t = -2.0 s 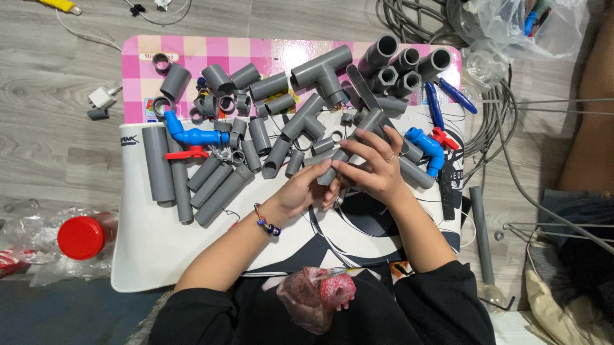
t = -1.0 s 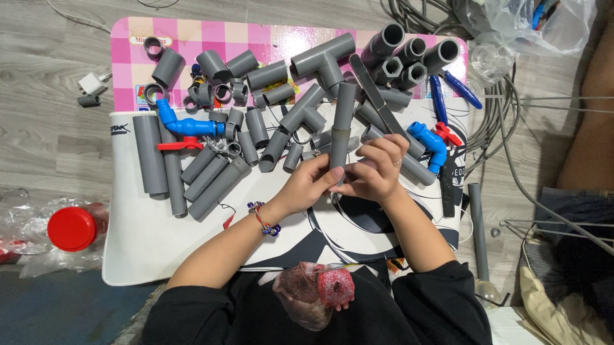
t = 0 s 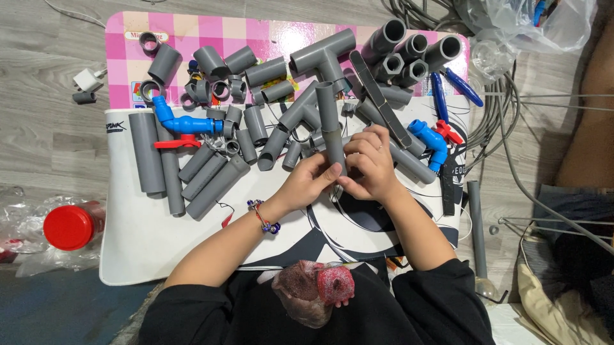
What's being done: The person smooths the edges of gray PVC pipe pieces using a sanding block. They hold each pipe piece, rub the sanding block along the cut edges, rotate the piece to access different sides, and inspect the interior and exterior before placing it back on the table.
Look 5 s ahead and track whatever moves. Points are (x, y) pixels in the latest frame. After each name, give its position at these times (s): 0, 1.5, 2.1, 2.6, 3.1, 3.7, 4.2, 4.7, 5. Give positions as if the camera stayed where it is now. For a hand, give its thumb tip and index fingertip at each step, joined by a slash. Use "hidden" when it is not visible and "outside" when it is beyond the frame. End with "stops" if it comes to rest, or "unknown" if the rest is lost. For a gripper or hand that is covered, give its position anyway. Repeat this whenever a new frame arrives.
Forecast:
gray PVC pipe with a joint in the middle: (331, 132) (355, 148) (346, 143) (219, 7) outside (207, 23) (421, 132) (401, 143) (382, 153)
left hand: (341, 166)/(340, 178) (357, 186)/(330, 188) (328, 175)/(322, 192) (236, 55)/(269, 59) (230, 31)/(252, 35) (267, 62)/(271, 71) (310, 128)/(305, 111) (315, 133)/(298, 113) (355, 165)/(355, 130)
right hand: (338, 180)/(349, 167) (366, 148)/(380, 134) (370, 144)/(397, 123) (267, 230)/(253, 221) (237, 208)/(236, 182) (326, 166)/(322, 148) (413, 132)/(405, 118) (382, 146)/(391, 132) (356, 160)/(365, 142)

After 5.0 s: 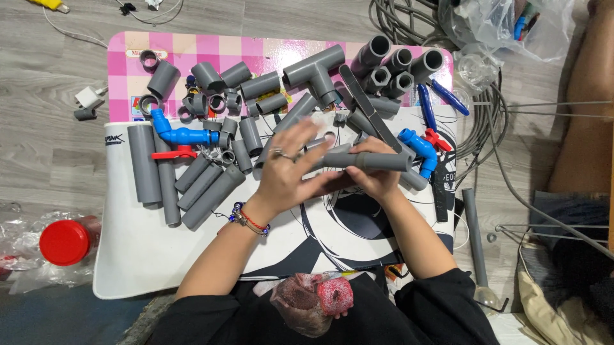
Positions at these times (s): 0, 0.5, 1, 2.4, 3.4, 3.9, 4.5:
gray PVC pipe with a joint in the middle: (366, 161) (297, 114) (299, 118) (304, 127) (287, 120) (294, 125) (312, 134)
long flat dark sanding stick: (368, 108) (365, 106) (357, 150) (348, 158) (393, 141) (375, 164) (365, 171)
left hand: (338, 172)/(335, 139) (305, 144)/(300, 115) (309, 149)/(297, 119) (318, 161)/(300, 118) (304, 150)/(288, 114) (310, 157)/(296, 119) (323, 170)/(308, 127)
right hand: (341, 168)/(349, 151) (378, 113)/(390, 109) (372, 140)/(373, 139) (351, 155)/(349, 154) (392, 144)/(384, 135) (367, 175)/(364, 161) (340, 180)/(345, 171)

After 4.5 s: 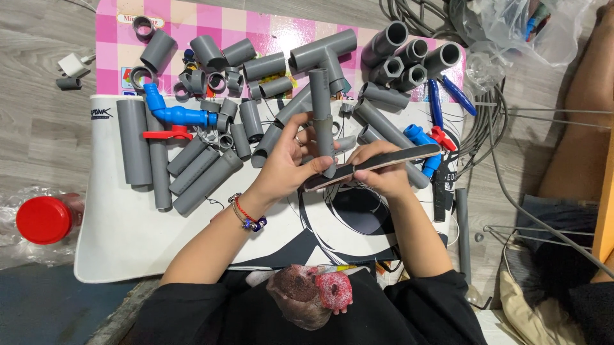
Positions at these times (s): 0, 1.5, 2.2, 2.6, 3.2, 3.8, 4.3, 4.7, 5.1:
long flat dark sanding stick: (374, 165) (354, 183) (365, 172) (384, 155) (412, 156) (381, 166) (371, 167) (380, 164) (374, 165)
left hand: (332, 162)/(319, 115) (339, 167)/(322, 119) (337, 165)/(324, 118) (333, 160)/(324, 116) (329, 156)/(300, 91) (335, 164)/(324, 112) (334, 160)/(318, 114) stops
right hand: (349, 174)/(353, 163) (326, 178)/(345, 173) (340, 165)/(351, 164) (374, 147)/(378, 145) (394, 166)/(384, 155) (362, 176)/(368, 172) (351, 176)/(356, 172) (364, 168)/(367, 163) (355, 170)/(362, 166)

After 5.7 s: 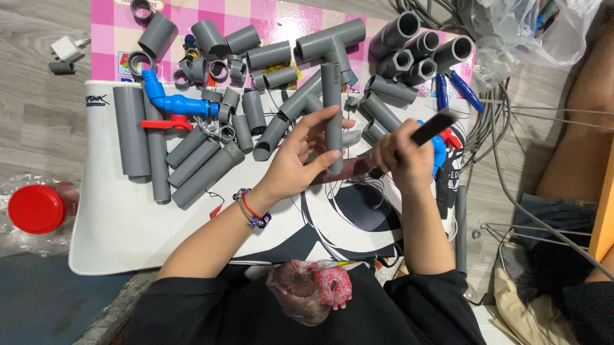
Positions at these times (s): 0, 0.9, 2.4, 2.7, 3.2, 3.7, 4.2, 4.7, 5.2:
gray PVC pipe with a joint in the middle: (333, 117) (329, 116) (332, 120) (338, 124) (337, 123) (330, 118) (332, 122) (311, 115) (310, 121)
long flat dark sanding stick: (415, 139) (430, 151) (456, 128) (412, 152) (399, 164) (433, 121) (364, 170) (432, 145) (390, 157)
left hand: (340, 154)/(336, 106) (337, 151)/(332, 103) (342, 157)/(343, 124) (346, 162)/(347, 128) (346, 159)/(346, 125) (342, 156)/(340, 122) (335, 154)/(343, 130) (328, 139)/(268, 79) (328, 141)/(300, 95)
right hand: (401, 136)/(398, 148) (431, 146)/(408, 151) (444, 134)/(434, 132) (369, 167)/(369, 162) (356, 180)/(354, 173) (411, 134)/(408, 129) (328, 179)/(359, 164) (406, 158)/(392, 153) (373, 164)/(370, 159)

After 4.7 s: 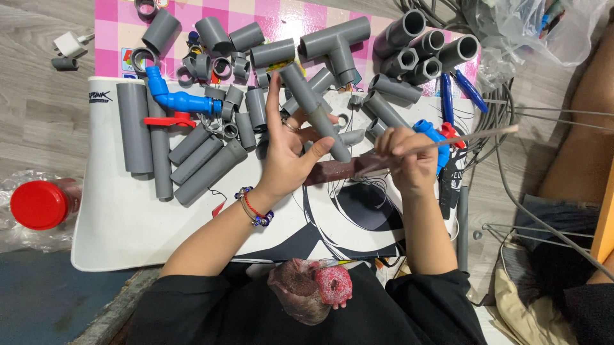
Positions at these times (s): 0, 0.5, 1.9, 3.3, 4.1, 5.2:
gray PVC pipe with a joint in the middle: (316, 113) (314, 119) (315, 122) (310, 150) (323, 162) (337, 183)
long flat dark sanding stick: (436, 145) (394, 156) (431, 136) (370, 180) (374, 179) (378, 176)
left hand: (332, 138)/(273, 76) (332, 139)/(305, 93) (335, 143)/(308, 102) (338, 148)/(305, 143) (345, 158)/(325, 156) (354, 180)/(342, 188)
right hand: (410, 157)/(396, 152) (377, 163)/(374, 158) (418, 141)/(410, 142) (349, 168)/(355, 162) (351, 162)/(358, 155) (356, 159)/(362, 154)

